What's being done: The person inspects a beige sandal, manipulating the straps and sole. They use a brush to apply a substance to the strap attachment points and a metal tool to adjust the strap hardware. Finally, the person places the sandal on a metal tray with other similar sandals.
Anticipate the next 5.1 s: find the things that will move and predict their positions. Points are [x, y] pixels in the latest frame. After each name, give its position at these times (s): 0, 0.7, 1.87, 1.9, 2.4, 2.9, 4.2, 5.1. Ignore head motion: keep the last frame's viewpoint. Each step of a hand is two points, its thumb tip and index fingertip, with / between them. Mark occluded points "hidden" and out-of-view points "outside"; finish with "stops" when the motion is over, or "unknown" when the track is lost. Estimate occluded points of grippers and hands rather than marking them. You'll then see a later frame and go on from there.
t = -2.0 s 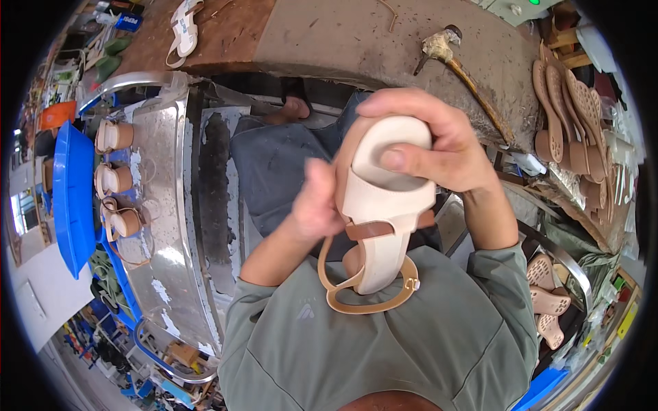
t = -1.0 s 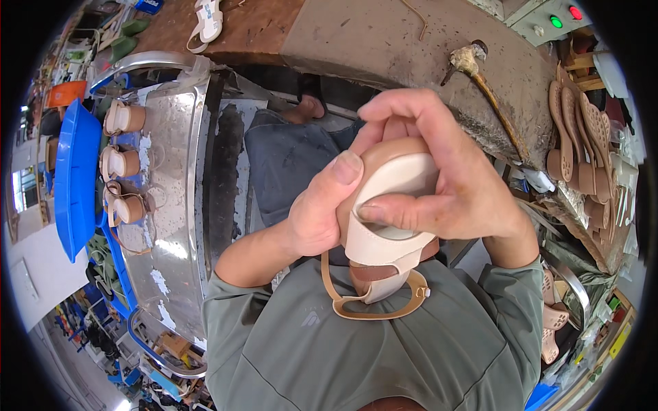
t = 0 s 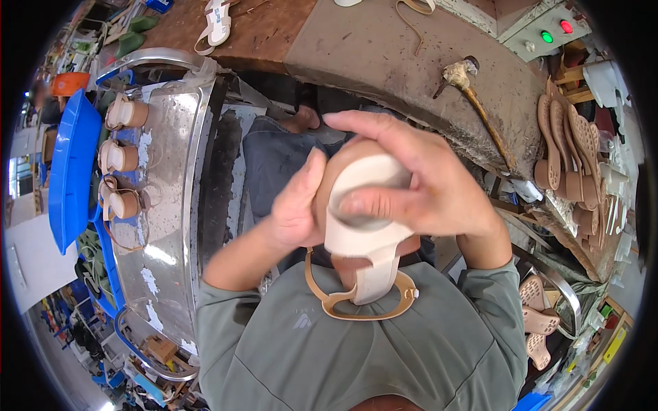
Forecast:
beige block-heel sandal: [368, 224] [355, 202] [384, 184] [381, 184] [342, 181] [351, 192] [337, 210] [321, 225]
wooden-handled hammer: [475, 101] [475, 101] [475, 101] [475, 101] [483, 116] [460, 229] [459, 280] [437, 303]
left hand: [318, 150]/[380, 139] [373, 250]/[356, 188] [405, 238]/[399, 181] [401, 234]/[397, 185] [362, 210]/[357, 164] [374, 232]/[365, 171] [374, 255]/[339, 168] [364, 265]/[323, 193]
right hand: [352, 198]/[346, 107] [402, 250]/[402, 257] [425, 192]/[420, 209] [428, 172]/[417, 187] [467, 79]/[463, 61] [461, 253]/[458, 215] [439, 307]/[444, 283] [428, 324]/[430, 316]

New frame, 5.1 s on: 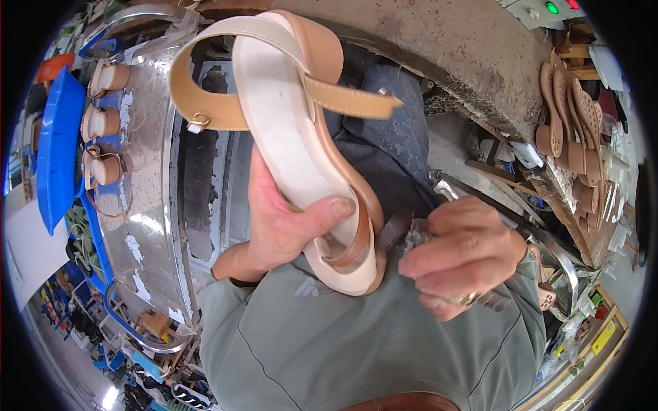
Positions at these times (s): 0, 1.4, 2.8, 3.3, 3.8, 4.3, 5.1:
beige block-heel sandal: [300, 159] [289, 111] [286, 127] [308, 153] [327, 164] [348, 153] [354, 163]
wooden-handled hammer: [437, 257] [472, 47] [494, 64] stops
left hand: [350, 204]/[304, 126] [327, 155]/[292, 87] [260, 96]/[287, 96] [343, 223]/[315, 120] [363, 229]/[334, 129] [381, 232]/[349, 128] [378, 239]/[345, 130]
right hand: [427, 281]/[430, 271] [482, 55]/[466, 32] [331, 186]/[324, 146] [339, 207]/[354, 187] [401, 243]/[388, 232] [415, 247]/[428, 243] [423, 252]/[410, 236]

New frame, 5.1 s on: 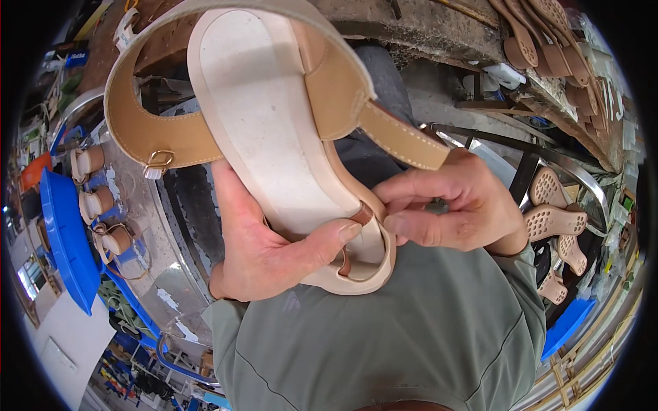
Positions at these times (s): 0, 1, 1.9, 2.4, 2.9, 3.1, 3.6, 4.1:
beige block-heel sandal: [288, 159] [295, 158] [308, 150] [303, 154] [306, 154] [307, 153] [296, 155] [298, 152]
left hand: [343, 225]/[270, 131] [352, 229]/[277, 118] [378, 220]/[302, 116] [366, 226]/[290, 110] [358, 232]/[288, 123] [357, 216]/[286, 121] [354, 235]/[278, 124] [352, 234]/[288, 115]
right hand: [399, 223]/[380, 210] [405, 219]/[390, 211] [410, 211]/[386, 186] [413, 224]/[411, 214] [413, 217]/[432, 217] [407, 209]/[422, 208] [412, 231]/[403, 220] [410, 224]/[420, 218]

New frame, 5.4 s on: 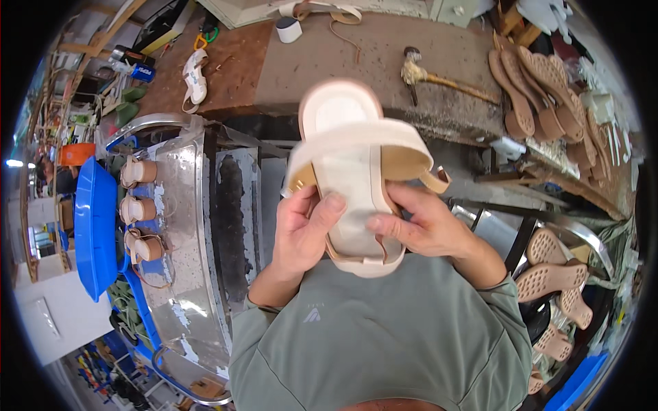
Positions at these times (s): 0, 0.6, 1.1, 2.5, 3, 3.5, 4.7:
beige block-heel sandal: [352, 180] [363, 203] [372, 201] [357, 214] [313, 181] [337, 217] [375, 210]
left hand: [345, 202]/[344, 167] [352, 218]/[379, 195] [368, 237]/[377, 212] [351, 186]/[387, 156] [248, 167]/[248, 135] [318, 183]/[283, 132] [392, 231]/[339, 118]
right hand: [372, 231]/[363, 198] [389, 198]/[351, 102] [415, 184]/[356, 115] [366, 189]/[353, 149] [425, 195]/[416, 176] [382, 233]/[382, 235] [384, 183]/[366, 135]

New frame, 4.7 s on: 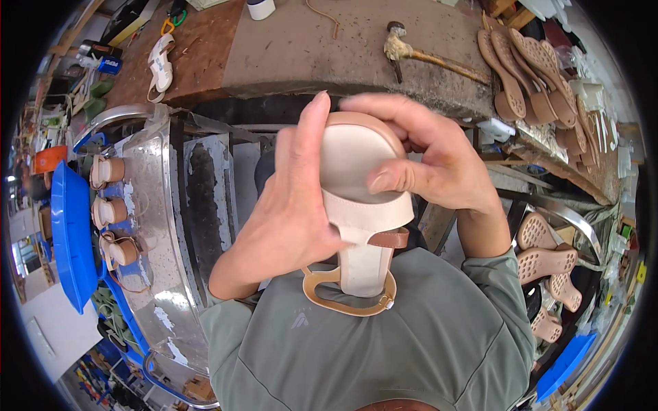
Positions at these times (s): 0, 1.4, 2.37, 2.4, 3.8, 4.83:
beige block-heel sandal: [365, 206] [346, 224] [349, 205] [357, 205] [370, 175] [279, 32]
left hand: [384, 228]/[319, 95] [298, 213]/[380, 162] [302, 125]/[370, 123] [305, 130]/[376, 129] [281, 174]/[376, 168] [268, 28]/[284, 29]
right hand: [376, 174]/[352, 115] [349, 220]/[329, 134] [355, 151]/[352, 83] [364, 145]/[360, 80] [430, 86]/[417, 68] outside

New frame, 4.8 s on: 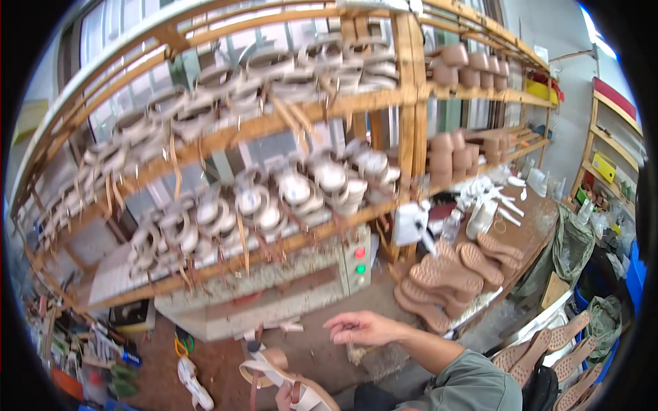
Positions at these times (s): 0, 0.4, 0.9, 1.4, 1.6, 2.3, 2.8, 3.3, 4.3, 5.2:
beige block-heel sandal: [288, 382] [267, 359] [260, 385] [268, 362] [257, 383] [250, 398] [267, 390] [264, 393] [302, 345] [444, 297]
left hand: [281, 382]/[289, 379] [255, 356]/[266, 348] [245, 373]/[257, 368] [267, 354]/[277, 352] [258, 374]/[269, 374] [258, 399]/[268, 405] [271, 393]/[279, 396] [284, 383]/[288, 384] [296, 354]/[299, 350] [447, 299]/[448, 302]
right hand: [338, 340]/[326, 327] [342, 27]/outside unknown

